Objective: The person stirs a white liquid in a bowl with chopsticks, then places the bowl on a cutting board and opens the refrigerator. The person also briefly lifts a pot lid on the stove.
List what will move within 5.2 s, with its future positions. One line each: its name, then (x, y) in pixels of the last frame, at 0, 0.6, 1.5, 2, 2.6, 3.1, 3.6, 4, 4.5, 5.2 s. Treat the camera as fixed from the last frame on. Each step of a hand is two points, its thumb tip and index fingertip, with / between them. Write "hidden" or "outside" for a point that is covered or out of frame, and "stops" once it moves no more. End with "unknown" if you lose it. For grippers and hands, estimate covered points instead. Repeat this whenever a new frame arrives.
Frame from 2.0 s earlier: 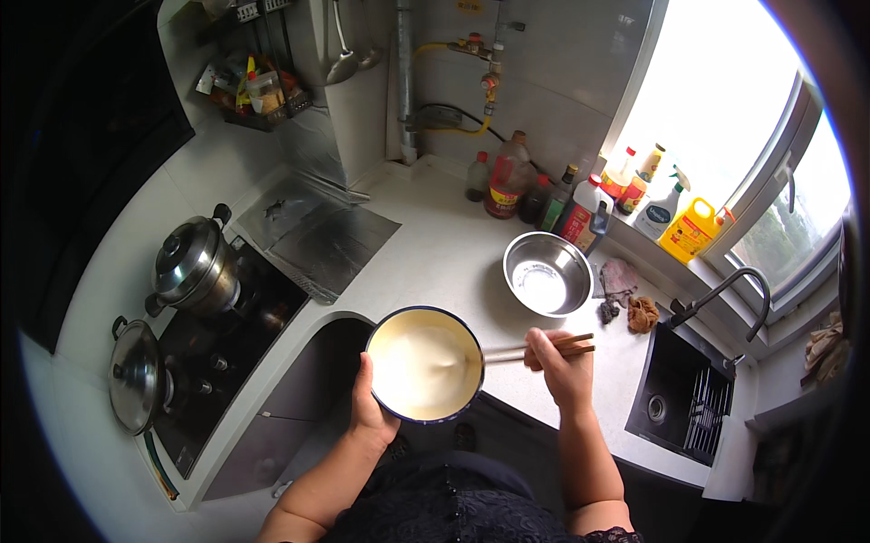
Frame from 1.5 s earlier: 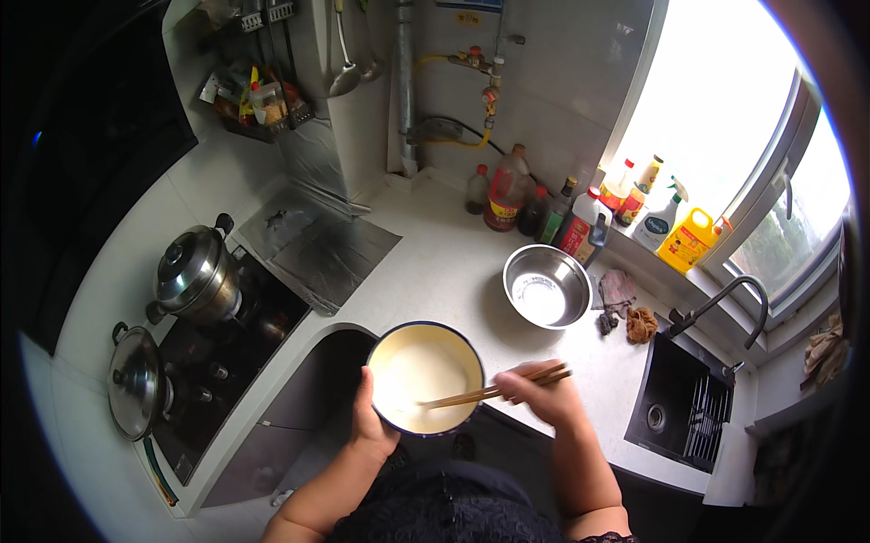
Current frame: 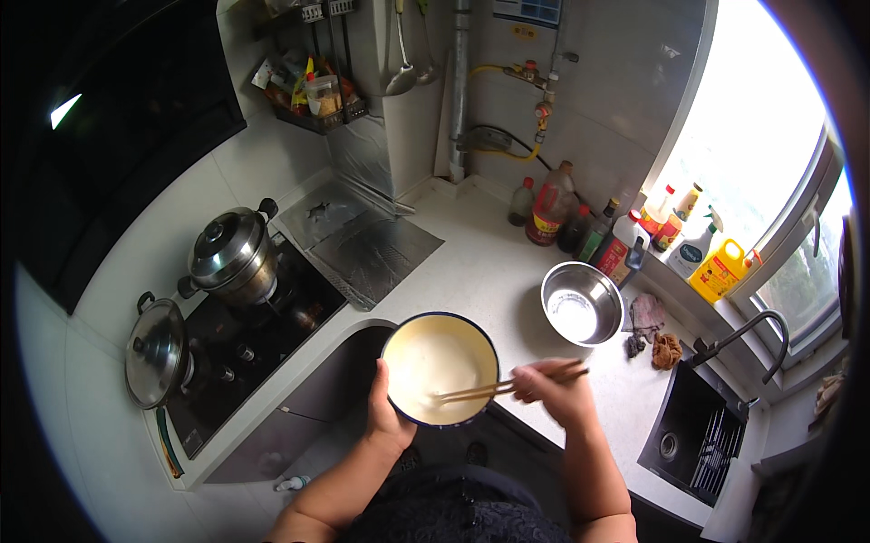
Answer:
cream enamel bowl with dark blue rim: (439, 369) (433, 365) (432, 367) (436, 363) (439, 368) (446, 371) (439, 373) (448, 383) (447, 386) (434, 394)
pair of wooden chopsticks: (511, 386) (508, 370) (511, 360) (478, 366) (492, 371) (488, 369) (515, 358) (487, 391) (480, 419) (502, 426)
left hand: (379, 359)/(418, 349) (372, 358)/(411, 345) (370, 357)/(407, 347) (372, 356)/(408, 344) (382, 359)/(415, 350) (390, 360)/(423, 356) (379, 364)/(416, 356) (378, 363)/(426, 357) (373, 359)/(426, 356) (365, 371)/(415, 363)
right hand: (518, 369)/(515, 375) (521, 346)/(519, 356) (521, 336)/(520, 348) (488, 355)/(485, 361) (508, 349)/(506, 358) (493, 360)/(492, 365) (526, 341)/(521, 349) (490, 387)/(495, 387) (480, 420)/(485, 416) (510, 421)/(510, 417)

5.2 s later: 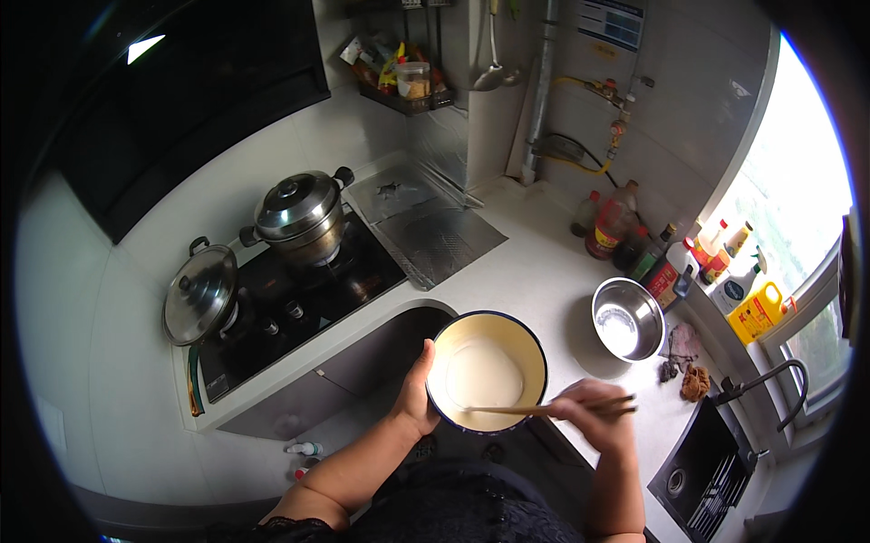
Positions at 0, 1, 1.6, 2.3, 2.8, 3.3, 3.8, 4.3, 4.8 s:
cream enamel bowl with dark blue rim: (487, 372) (457, 359) (474, 362) (475, 364) (490, 371) (470, 359) (492, 363) (483, 359) (482, 361)
pair of wooden chopsticks: (546, 410) (544, 344) (537, 343) (541, 375) (534, 366) (549, 378) (544, 360) (573, 352) (543, 377)
left hand: (427, 338)/(473, 341) (399, 340)/(438, 338) (412, 339)/(449, 338) (417, 340)/(455, 340) (430, 343)/(468, 345) (416, 336)/(455, 337) (434, 336)/(471, 338) (427, 335)/(467, 337) (425, 333)/(467, 335)
right hand: (555, 406)/(555, 403) (558, 327)/(553, 337) (549, 330)/(545, 336) (550, 356)/(549, 363) (540, 357)/(537, 366) (559, 360)/(557, 368) (543, 352)/(544, 354) (578, 337)/(575, 346) (547, 360)/(544, 365)

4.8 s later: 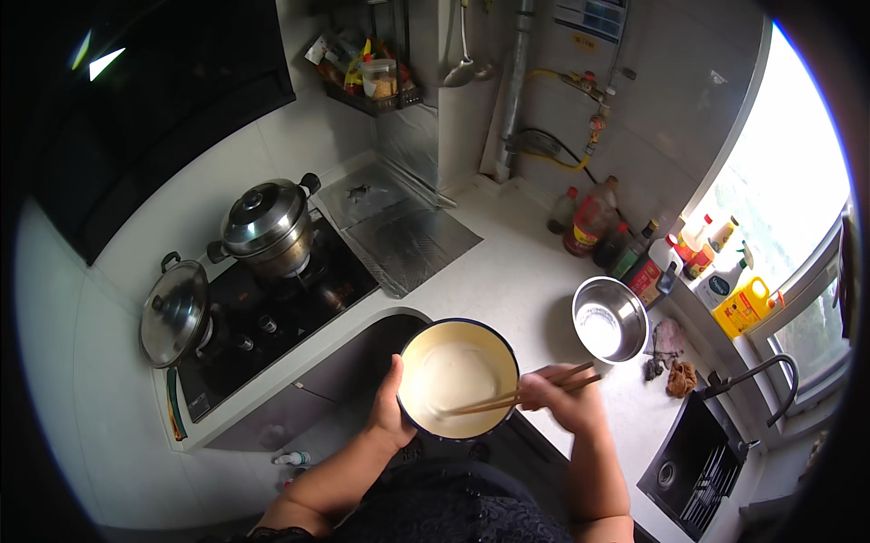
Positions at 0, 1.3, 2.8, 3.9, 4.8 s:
cream enamel bowl with dark blue rim: (458, 379) (468, 378) (464, 370) (489, 386) (490, 386)
pair of wooden chopsticks: (522, 396) (570, 359) (555, 383) (545, 389) (543, 375)
left hand: (396, 353)/(442, 351) (404, 356)/(446, 353) (404, 352)/(444, 347) (423, 361)/(464, 359) (421, 361)/(464, 359)
right hand: (525, 379)/(522, 383) (563, 351)/(560, 358) (557, 361)/(554, 368) (552, 374)/(552, 377) (558, 365)/(555, 372)

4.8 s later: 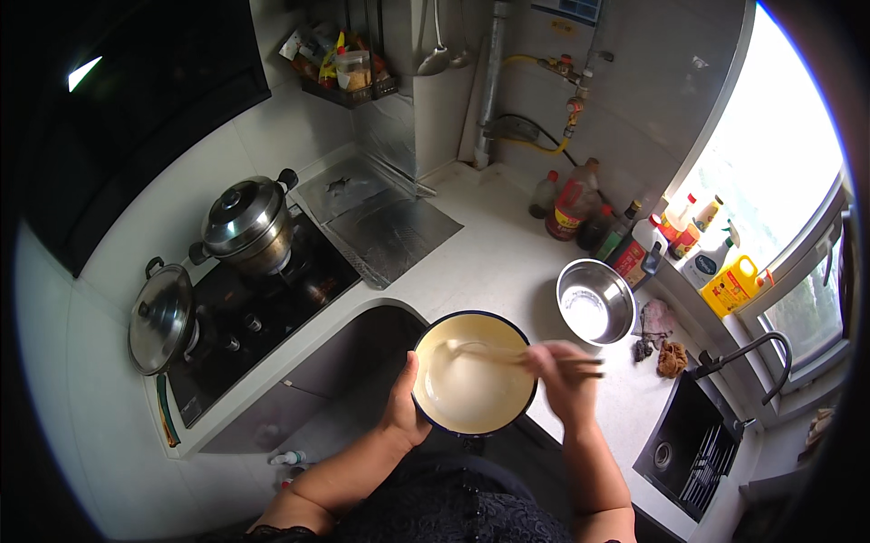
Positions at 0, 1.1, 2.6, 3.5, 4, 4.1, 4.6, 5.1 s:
cream enamel bowl with dark blue rim: (474, 373) (462, 369) (455, 355) (456, 359) (463, 364) (460, 363) (467, 369) (476, 372)
pair of wooden chopsticks: (527, 360) (545, 379) (535, 377) (560, 358) (527, 377) (561, 356) (521, 380) (538, 354)
left hand: (403, 351)/(447, 347) (401, 350)/(440, 346) (396, 348)/(430, 337) (400, 351)/(431, 343) (404, 352)/(438, 345) (402, 353)/(436, 345) (407, 354)/(442, 348) (409, 356)/(446, 351)
right hand: (542, 348)/(540, 356) (552, 356)/(550, 364) (532, 373)/(536, 372) (556, 347)/(551, 354) (533, 358)/(531, 362) (553, 344)/(550, 349) (532, 360)/(530, 363) (546, 345)/(543, 350)

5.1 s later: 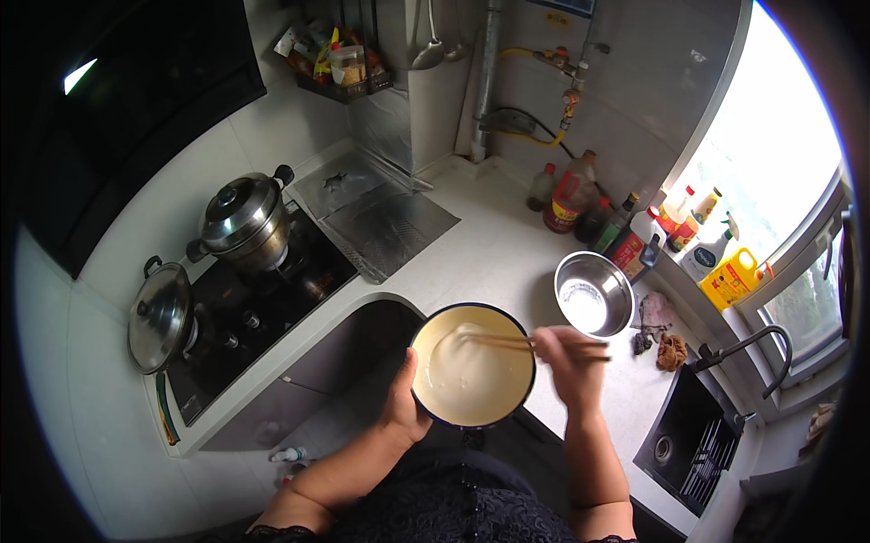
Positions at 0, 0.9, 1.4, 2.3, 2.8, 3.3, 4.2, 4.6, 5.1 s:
cream enamel bowl with dark blue rim: (473, 365) (457, 360) (452, 363) (454, 357) (460, 361) (461, 358) (468, 357) (465, 353) (458, 348)
pair of wooden chopsticks: (536, 346) (542, 345) (551, 366) (511, 373) (534, 341) (517, 379) (515, 356) (520, 352) (531, 372)
right hand: (543, 337)/(540, 342) (548, 334)/(545, 341) (549, 345)/(546, 354) (520, 354)/(519, 359) (539, 334)/(535, 340) (514, 368)/(516, 368) (514, 357)/(517, 355) (519, 350)/(522, 350) (524, 362)/(531, 361)

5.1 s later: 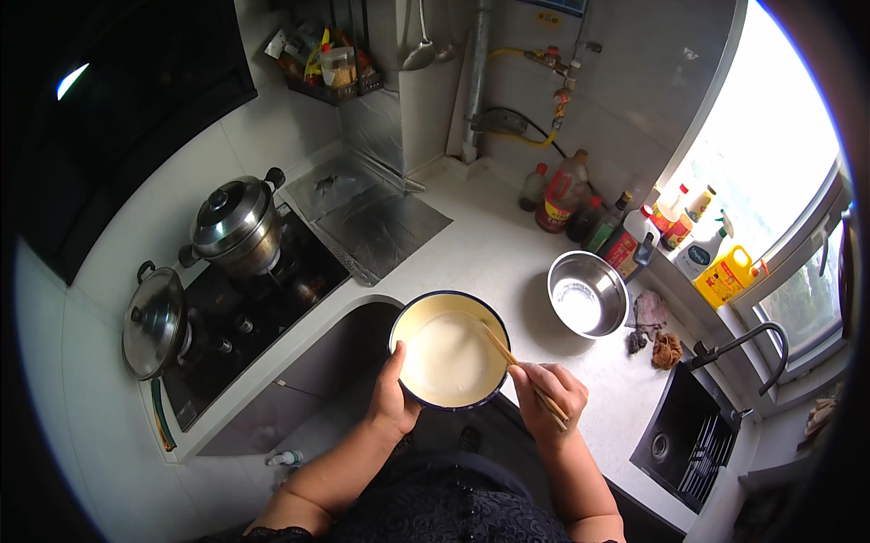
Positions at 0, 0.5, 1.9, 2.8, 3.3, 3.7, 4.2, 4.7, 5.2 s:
cream enamel bowl with dark blue rim: (450, 350) (460, 351) (468, 366) (469, 367) (452, 360) (462, 369) (459, 367) stops
pair of wooden chopsticks: (523, 375) (510, 364) (529, 351) (534, 353) (546, 351) (501, 374) (497, 398) (497, 380) (502, 378)
left hand: (401, 342)/(430, 337) (404, 341)/(435, 336) (415, 348)/(444, 349) (409, 348)/(439, 347) (399, 345)/(430, 343) (394, 343)/(439, 343) stops
right hand: (517, 365)/(523, 363) (502, 363)/(509, 359) (542, 336)/(540, 342) (547, 339)/(540, 345) (542, 340)/(539, 348) (511, 361)/(512, 362) (490, 398)/(495, 391) (491, 380)/(496, 377) (492, 376)/(499, 372)

